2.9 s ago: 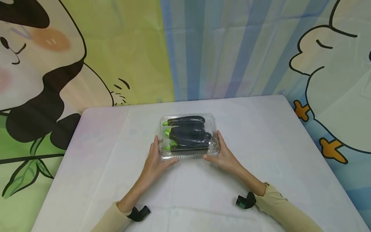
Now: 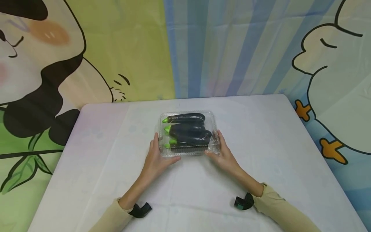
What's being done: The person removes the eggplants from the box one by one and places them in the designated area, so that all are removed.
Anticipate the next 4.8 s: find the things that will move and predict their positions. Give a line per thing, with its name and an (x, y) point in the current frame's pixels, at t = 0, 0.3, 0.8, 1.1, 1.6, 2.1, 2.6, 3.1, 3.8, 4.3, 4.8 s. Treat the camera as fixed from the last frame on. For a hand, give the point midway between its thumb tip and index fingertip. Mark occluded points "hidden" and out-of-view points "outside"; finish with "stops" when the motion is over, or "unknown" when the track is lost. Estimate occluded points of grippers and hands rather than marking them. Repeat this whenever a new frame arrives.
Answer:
left hand: (166, 145) (167, 145) (167, 144) (167, 144) (167, 143) (164, 142) (164, 142) (163, 142) stops

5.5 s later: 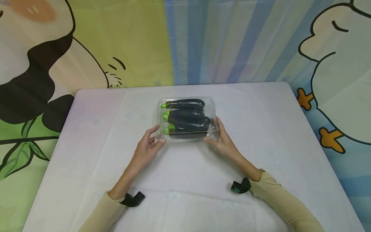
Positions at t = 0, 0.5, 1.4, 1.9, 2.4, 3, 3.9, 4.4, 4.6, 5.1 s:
left hand: (160, 133) (159, 132) (158, 131) (157, 129) (157, 129) (156, 125) (158, 120) (156, 118) (156, 116) (157, 114)
right hand: (210, 127) (210, 126) (214, 124) (214, 123) (215, 122) (215, 123) (215, 118) (215, 111) (216, 106) (217, 95)

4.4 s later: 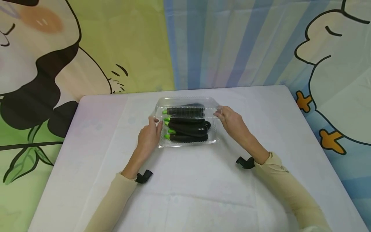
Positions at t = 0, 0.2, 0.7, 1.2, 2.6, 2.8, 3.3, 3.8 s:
clear plastic clamshell box: (187, 122) (187, 121) (187, 118) (187, 115) (186, 111) stops
right hand: (215, 114) (216, 109) (216, 99) (215, 91) (208, 75) (208, 75) (202, 83) (175, 128)

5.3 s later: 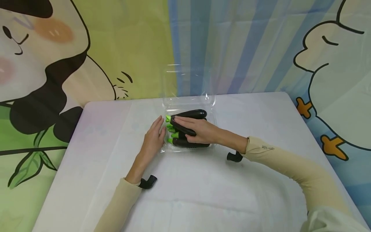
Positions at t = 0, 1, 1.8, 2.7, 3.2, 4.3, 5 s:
dark purple eggplant with green stem: (183, 127) (190, 120) (215, 108) (228, 102) (225, 101) (221, 103) (220, 106)
right hand: (179, 129) (187, 122) (214, 108) (227, 103) (224, 101) (221, 104) (212, 104)

